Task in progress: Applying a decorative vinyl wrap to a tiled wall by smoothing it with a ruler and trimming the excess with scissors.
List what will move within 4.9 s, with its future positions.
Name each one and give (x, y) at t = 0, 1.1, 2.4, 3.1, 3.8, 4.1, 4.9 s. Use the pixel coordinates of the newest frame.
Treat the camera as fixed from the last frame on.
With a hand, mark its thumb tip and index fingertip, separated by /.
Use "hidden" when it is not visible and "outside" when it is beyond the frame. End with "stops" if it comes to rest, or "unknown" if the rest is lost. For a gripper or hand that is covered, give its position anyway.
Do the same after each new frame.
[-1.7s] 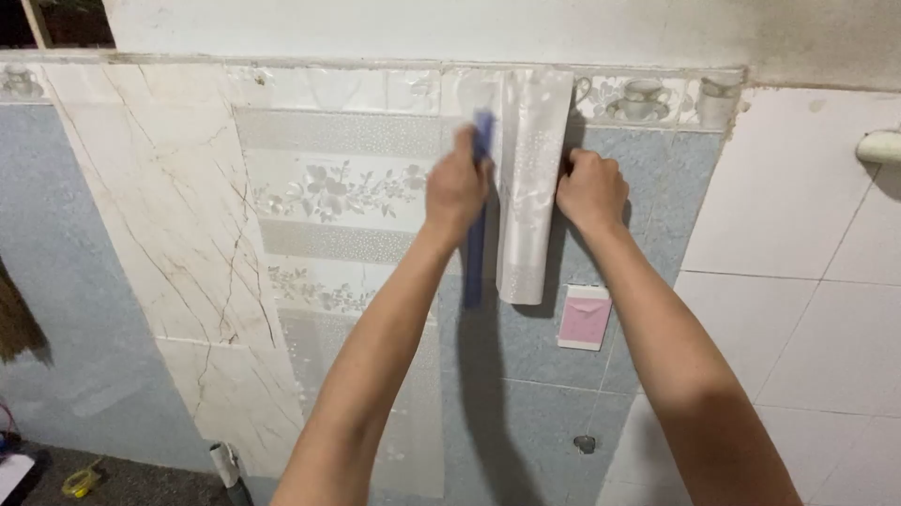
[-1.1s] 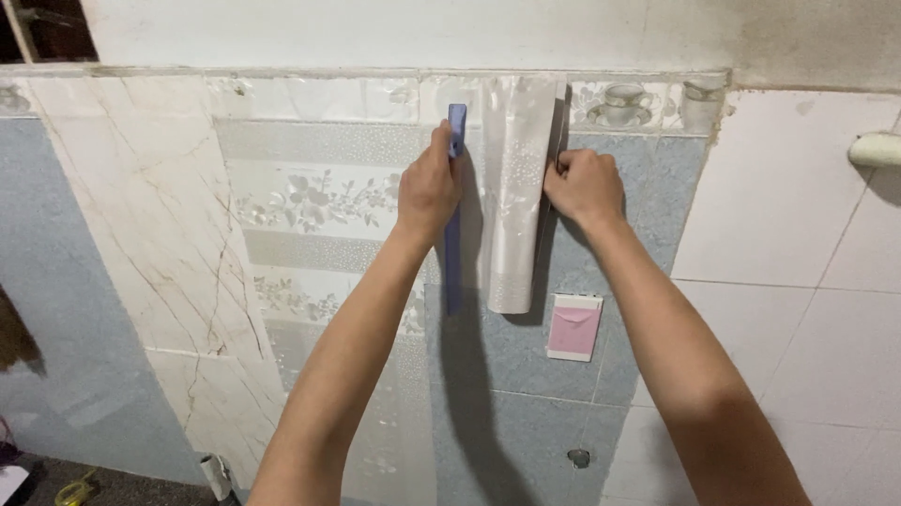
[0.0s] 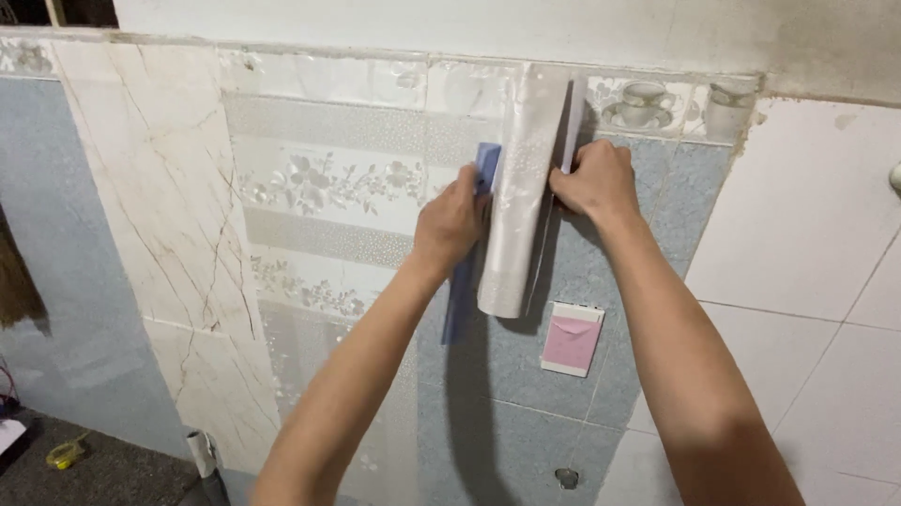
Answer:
blue plastic ruler: (469, 246) (471, 298) (493, 187) (484, 178) (474, 223) (479, 281) (465, 281)
left hand: (486, 195)/(476, 177) (489, 258)/(479, 240) (512, 133)/(502, 101) (509, 128)/(493, 90) (481, 175)/(460, 151) (494, 240)/(481, 216) (479, 241)/(466, 219)
right hand: (555, 163)/(573, 188) (559, 186)/(582, 205) (569, 150)/(591, 162) (585, 169)/(601, 187) (568, 172)/(592, 183) (561, 212)/(582, 214) (562, 194)/(584, 214)

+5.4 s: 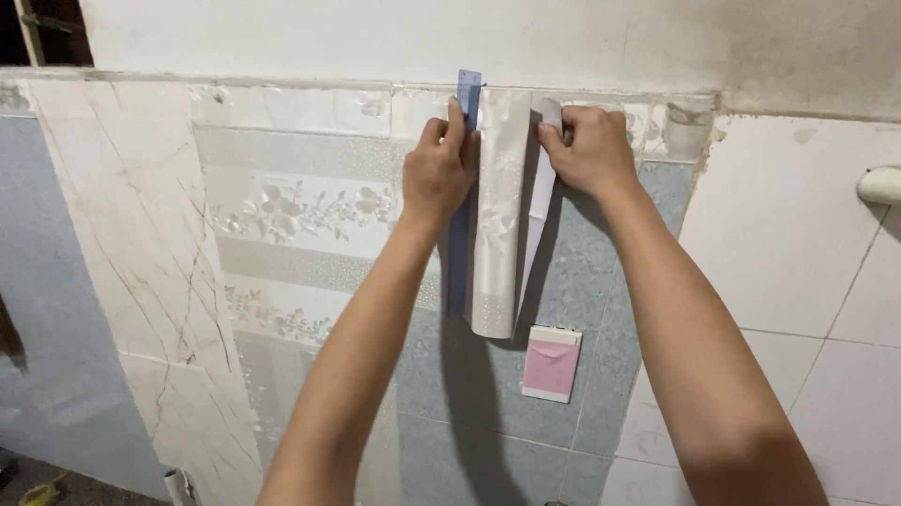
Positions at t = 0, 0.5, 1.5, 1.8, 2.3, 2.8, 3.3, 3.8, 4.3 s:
blue plastic ruler: (462, 197) (463, 193) (464, 258) (468, 268) (454, 270) (464, 303) (437, 309) (462, 320) (403, 239)
floral vinyl wrap with backing paper: (500, 211) (506, 211) (509, 212) (517, 213) (506, 215) (518, 212) (500, 215) (505, 211) (493, 238)
left hand: (476, 132)/(458, 100) (477, 133)/(460, 99) (480, 213)/(466, 182) (486, 229)/(474, 199) (463, 225)/(444, 199) (480, 260)/(464, 234) (449, 269)/(432, 244) (470, 274)/(454, 250) (397, 259)/(396, 236)
right hand: (544, 131)/(561, 143) (548, 140)/(553, 149) (541, 227)/(565, 237) (541, 227)/(565, 242) (538, 230)/(557, 231) (542, 233)/(555, 241) (549, 235)/(561, 243) (541, 227)/(562, 242) (553, 247)/(565, 232)

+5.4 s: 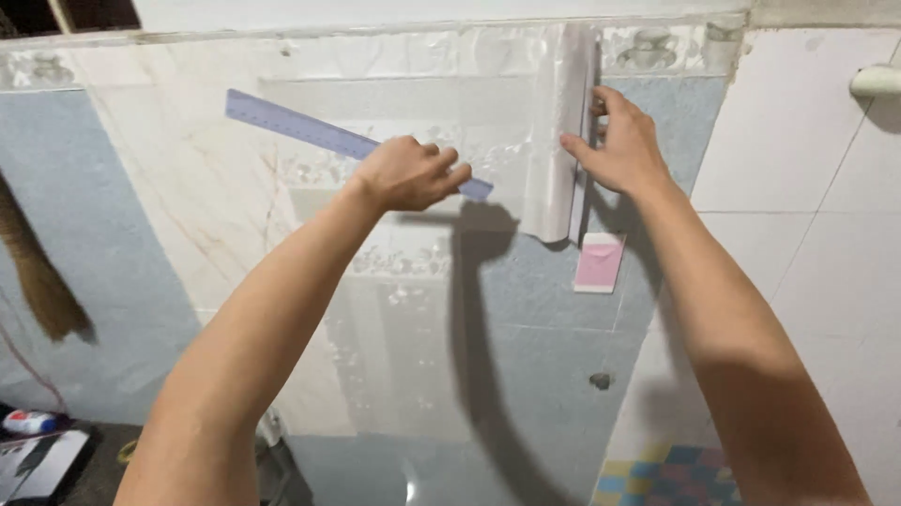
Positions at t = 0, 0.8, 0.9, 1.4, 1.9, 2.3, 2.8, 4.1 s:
blue plastic ruler: (355, 143) (425, 75) (432, 91) (439, 88) (434, 175) (419, 140) (401, 98) (417, 122)
floral vinyl wrap with backing paper: (560, 136) (544, 125) (544, 124) (545, 122) (544, 122) (545, 122) (542, 122) (549, 126)
left hand: (454, 183)/(454, 170) (481, 66)/(501, 44) (494, 96)/(510, 73) (498, 85)/(515, 61) (494, 186)/(510, 179) (479, 135)/(498, 118) (464, 99)/(484, 87) (478, 98)/(503, 79)
right hand: (562, 138)/(594, 90) (534, 86)/(536, 40) (533, 85)/(536, 40) (537, 80)/(542, 40) (539, 87)/(540, 42) (514, 147)/(493, 117) (510, 135)/(516, 100) (529, 99)/(558, 77)

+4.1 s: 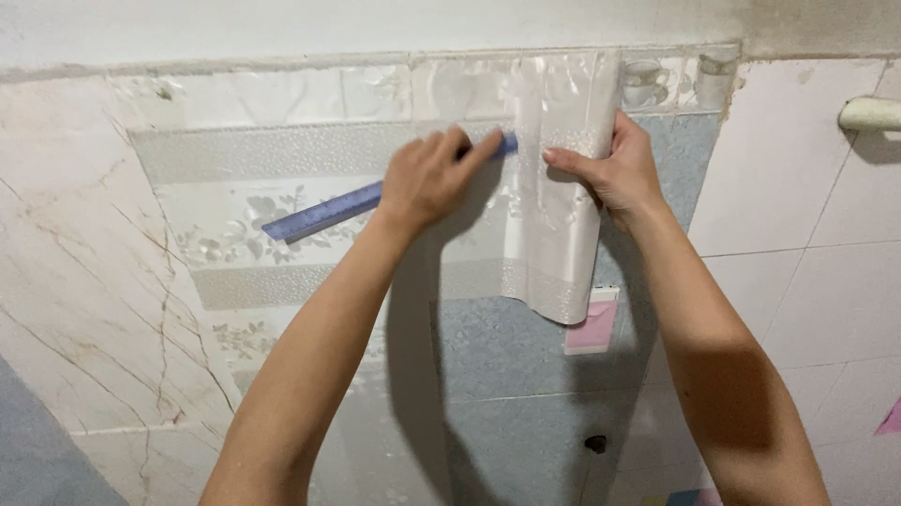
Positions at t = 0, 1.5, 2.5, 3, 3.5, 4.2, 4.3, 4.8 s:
blue plastic ruler: (386, 191) (404, 118) (407, 170) (403, 208) (409, 244) (410, 258) (463, 194) (433, 289)
floral vinyl wrap with backing paper: (567, 190) (546, 185) (561, 187) (549, 188) (545, 184) (567, 179) stops
left hand: (468, 155)/(502, 130) (495, 70)/(514, 47) (480, 130)/(507, 109) (488, 175)/(505, 153) (492, 214)/(508, 197) (467, 198)/(479, 180) (460, 200)/(463, 179) (486, 244)/(505, 223)
right hand: (539, 157)/(570, 125) (584, 137)/(600, 149) (536, 189)/(561, 120) (489, 214)/(501, 211) (523, 188)/(575, 119) (547, 206)/(591, 160) stops

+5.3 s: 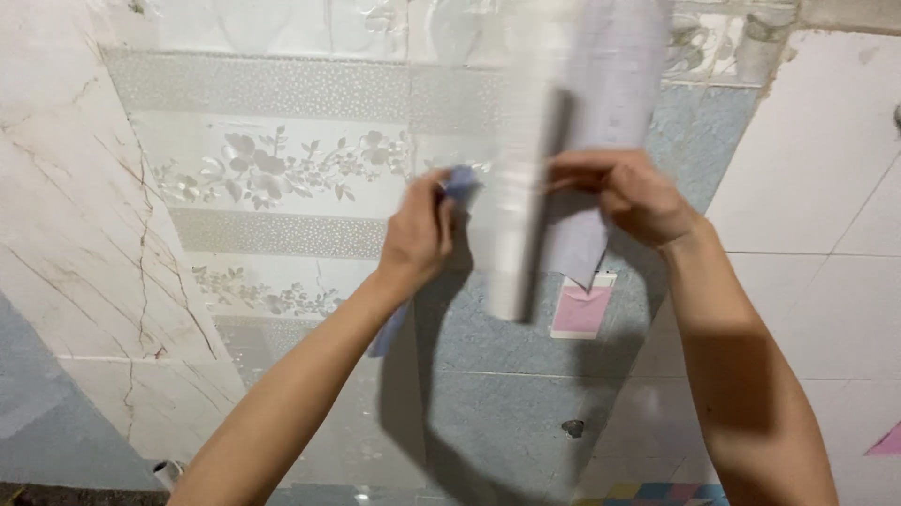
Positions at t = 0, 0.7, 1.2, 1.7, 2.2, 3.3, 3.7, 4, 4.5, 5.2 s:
blue plastic ruler: (420, 261) (426, 261) (426, 236) (390, 144) (408, 177) (403, 177) (490, 215) (540, 141) (533, 153) (549, 151)
floral vinyl wrap with backing paper: (524, 162) (483, 148) (550, 154) (572, 147) (578, 157) (592, 153) (607, 150) (594, 151) (583, 150) (593, 148)
left hand: (448, 200)/(447, 173) (478, 188)/(447, 144) (460, 170)/(469, 135) (485, 88)/(501, 68) (488, 138)/(522, 122) (479, 144)/(512, 124) (538, 142)/(519, 105) (567, 39)/outside (560, 58)/(532, 12) (574, 49)/(551, 5)
right hand: (602, 176)/(543, 169) (582, 165)/(621, 152) (631, 150)/(640, 153) (657, 144)/(670, 160) (634, 159)/(685, 129) (553, 202)/(557, 172) (568, 187)/(569, 170) (585, 180)/(583, 157) (644, 146)/(769, 69) (699, 147)/(760, 172)

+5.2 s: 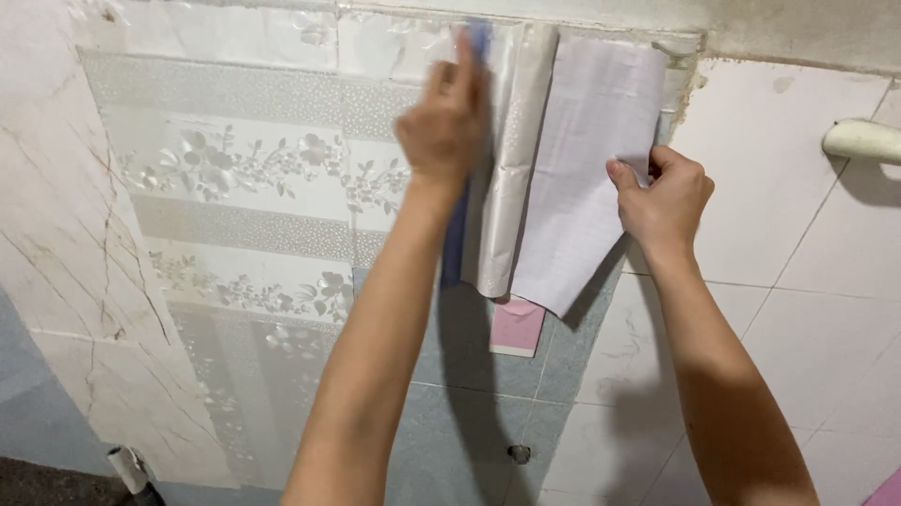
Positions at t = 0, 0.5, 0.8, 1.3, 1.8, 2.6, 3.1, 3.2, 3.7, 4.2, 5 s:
blue plastic ruler: (465, 157) (467, 143) (436, 162) (455, 137) (456, 235) (486, 261) (493, 193) (478, 173) (484, 163) (488, 165) (463, 158)
floral vinyl wrap with backing paper: (515, 160) (516, 162) (516, 162) (516, 158) (516, 160) (529, 161) (532, 167) (528, 164) (535, 164) stops
left hand: (483, 66)/(456, 25) (480, 45)/(453, 6) (439, 71)/(410, 35) (465, 37)/outside (480, 176)/(465, 145) (503, 202)/(485, 177) (516, 108)/(502, 75) (491, 83)/(465, 48) (501, 71)/(475, 31) (517, 79)/(501, 34) (489, 67)/(460, 27)
right hand: (614, 165)/(663, 190) (615, 166)/(653, 189) (619, 160)/(662, 194) (625, 160)/(664, 199) (629, 162)/(662, 201) (623, 182)/(679, 210) (615, 179)/(660, 208) (625, 150)/(691, 184) (660, 141)/(711, 179) (670, 142)/(723, 184) (686, 111)/(761, 81)

